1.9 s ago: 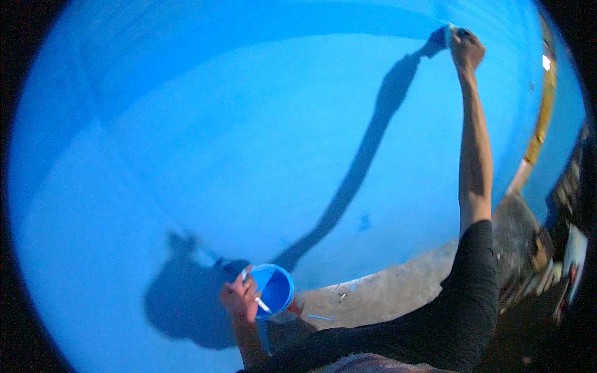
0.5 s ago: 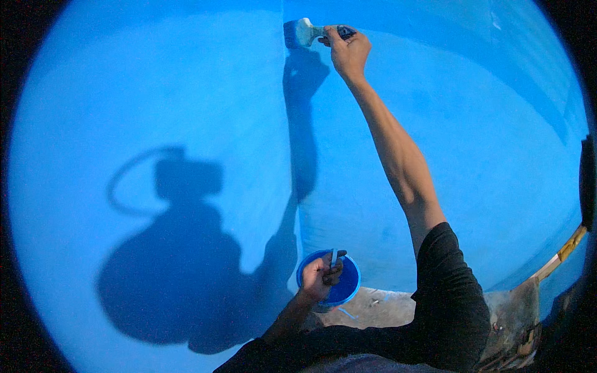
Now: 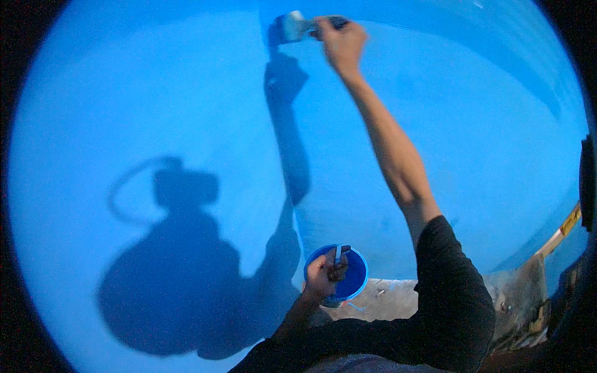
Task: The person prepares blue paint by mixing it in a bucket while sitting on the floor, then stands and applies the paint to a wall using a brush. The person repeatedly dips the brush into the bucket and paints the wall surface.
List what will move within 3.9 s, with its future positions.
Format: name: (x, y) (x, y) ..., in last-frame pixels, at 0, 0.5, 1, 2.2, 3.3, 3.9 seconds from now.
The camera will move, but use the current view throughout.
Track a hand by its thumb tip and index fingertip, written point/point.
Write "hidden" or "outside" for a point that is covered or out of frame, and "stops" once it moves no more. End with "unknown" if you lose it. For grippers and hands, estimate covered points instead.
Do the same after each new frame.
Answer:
blue paint bucket with white handle: (338, 274) (342, 276) (339, 280) (328, 288) (321, 281) (333, 289)
wide paintbrush: (308, 26) (456, 43) (262, 26) (520, 61) (425, 54) (418, 248)
left hand: (333, 258)/(345, 249) (333, 261)/(348, 251) (323, 262)/(341, 254) (297, 273)/(323, 257) (297, 270)/(316, 255) (305, 266)/(332, 258)
right hand: (320, 19)/(321, 24) (446, 38)/(452, 39) (261, 33)/(271, 31) (526, 59)/(525, 60) (447, 58)/(442, 58) (445, 238)/(440, 234)

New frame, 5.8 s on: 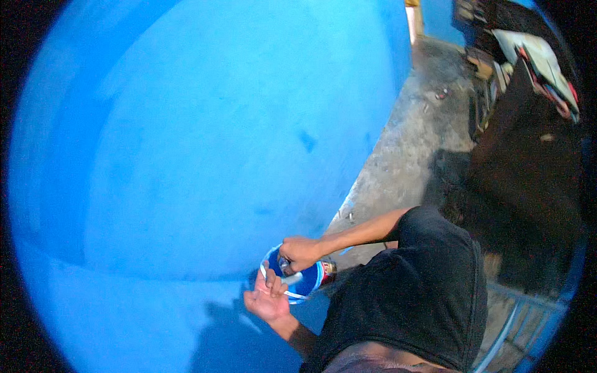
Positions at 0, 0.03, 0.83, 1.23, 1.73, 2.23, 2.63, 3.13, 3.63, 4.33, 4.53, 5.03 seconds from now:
blue paint bucket with white handle: (295, 275) (294, 274) (282, 289) (280, 288) (289, 279) (291, 278) (287, 283) (293, 286) (304, 277) (279, 279) (268, 275) (263, 267)
wide paintbrush: (287, 269) (286, 266) (287, 237) (293, 268) (289, 266) (294, 274) (293, 253) (299, 242) (299, 265) (284, 248) (283, 260) (271, 251)
left hand: (243, 285)/(265, 261) (246, 286)/(267, 261) (264, 273)/(267, 254) (250, 299)/(262, 261) (252, 307)/(266, 269) (251, 302)/(264, 266) (262, 287)/(274, 258) (274, 272)/(278, 254) (261, 290)/(277, 264) (254, 275)/(265, 255) (244, 279)/(253, 252) (233, 284)/(251, 251)
right hand: (287, 270)/(291, 266) (289, 268)/(291, 264) (295, 242)/(288, 236) (298, 269)/(296, 265) (303, 271)/(293, 263) (296, 275)/(298, 269) (305, 257)/(291, 251) (305, 251)/(298, 245) (302, 271)/(301, 267) (291, 254)/(286, 248) (284, 263)/(287, 259) (282, 256)/(271, 250)

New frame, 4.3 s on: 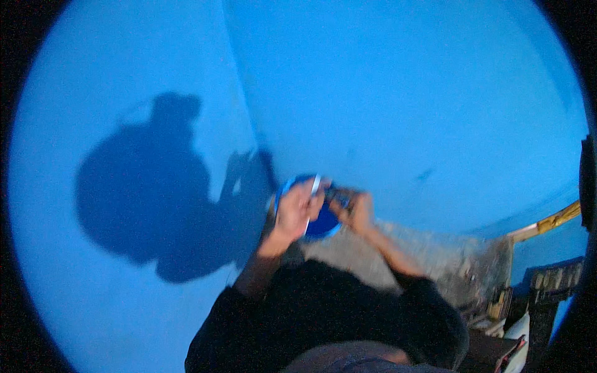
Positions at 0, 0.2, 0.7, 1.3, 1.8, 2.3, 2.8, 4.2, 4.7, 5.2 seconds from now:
blue paint bucket with white handle: (312, 208) (319, 200) (327, 192) (316, 193) (317, 193) (320, 198) (325, 197) (324, 195) (316, 197) (309, 193)
wide paintbrush: (334, 195) (326, 201) (328, 185) (310, 198) (315, 183) (322, 182) (320, 200) (318, 201) (335, 183) (372, 24)
left hand: (305, 183)/(328, 184) (304, 178)/(333, 174) (298, 171)/(330, 170) (287, 167)/(320, 166) (287, 162)/(320, 163) (289, 162)/(323, 165) (293, 161)/(325, 164) (295, 164)/(326, 166) (287, 168)/(314, 166) (296, 172)/(319, 165)
right hand: (331, 204)/(333, 196) (325, 204)/(328, 204) (329, 198)/(330, 184) (317, 196)/(315, 192) (324, 195)/(325, 184) (325, 193)/(325, 183) (326, 198)/(324, 193) (322, 201)/(322, 192) (344, 188)/(346, 182) (401, 37)/(392, 35)

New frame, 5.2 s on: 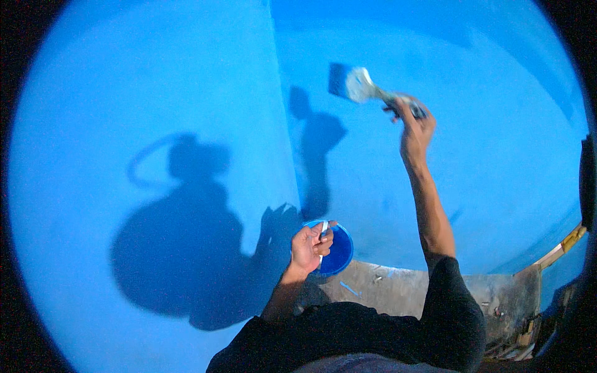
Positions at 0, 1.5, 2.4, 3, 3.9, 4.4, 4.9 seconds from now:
blue paint bucket with white handle: (326, 249) (329, 249) (328, 255) (325, 251) (321, 246) (308, 262) (323, 261)
wide paintbrush: (373, 90) (329, 46) (448, 52) (365, 36) (335, 54) (408, 51) (477, 177)
left hand: (315, 230)/(336, 224) (314, 225)/(329, 221) (303, 228)/(331, 228) (316, 233)/(336, 228) (312, 232)/(328, 224) (293, 243)/(321, 238) (292, 234)/(325, 233)
right hand: (399, 100)/(393, 98) (331, 43)/(336, 44) (460, 55)/(460, 55) (391, 39)/(387, 37) (352, 52)/(349, 52) (443, 53)/(440, 54) (500, 186)/(495, 182)

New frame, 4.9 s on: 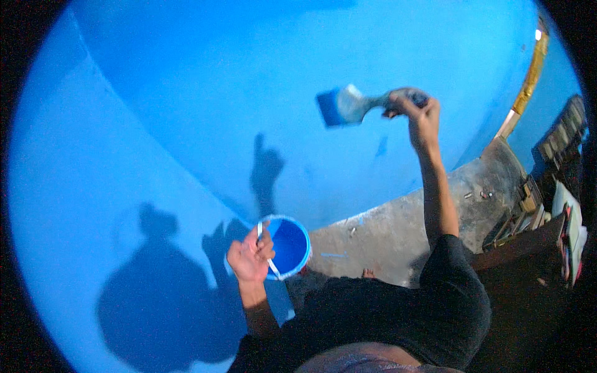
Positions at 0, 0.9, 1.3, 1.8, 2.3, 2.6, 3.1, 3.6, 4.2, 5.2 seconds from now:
wide paintbrush: (367, 103) (295, 230) (296, 223) (295, 237) (296, 224) (293, 236) (290, 219) (290, 232) (293, 235) (298, 218)
left hand: (239, 240)/(267, 223) (248, 232)/(277, 216) (250, 234)/(281, 219) (248, 231)/(280, 214) (246, 231)/(277, 216) (251, 228)/(279, 213) (244, 228)/(276, 212) (250, 228)/(276, 210) (245, 226)/(277, 206) (252, 222)/(284, 212)
right hand: (394, 97)/(388, 97) (300, 236)/(301, 229) (303, 231)/(298, 221) (299, 234)/(300, 230) (302, 233)/(296, 219) (297, 235)/(298, 228) (297, 229)/(292, 218) (291, 230)/(294, 229) (299, 233)/(299, 228) (303, 230)/(303, 216)

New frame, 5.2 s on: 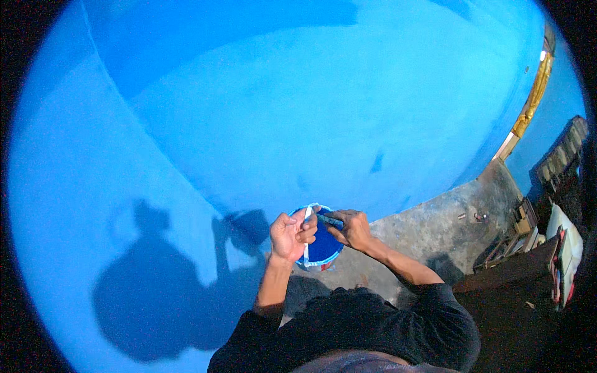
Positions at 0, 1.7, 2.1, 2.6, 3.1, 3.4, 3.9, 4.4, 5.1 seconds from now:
blue paint bucket with white handle: (314, 238) (314, 241) (304, 239) (323, 240) (335, 234) (337, 240) (336, 233) (331, 235) (344, 226)
wide paintbrush: (326, 218) (260, 17) (412, 35) outside (486, 25) outside (464, 2) outside (376, 175)
left hand: (292, 217)/(319, 210) (282, 230)/(301, 216) (274, 230)/(291, 218) (279, 224)/(302, 210) (278, 219)/(306, 205) (274, 221)/(305, 208) (295, 225)/(318, 209) (322, 211)/(335, 200) (310, 219)/(328, 202)
right hand: (330, 229)/(330, 217) (270, 20)/(275, 11) (424, 33)/(422, 34) outside (487, 22)/(487, 26) outside outside/(470, 5) outside (386, 161)/(385, 166)

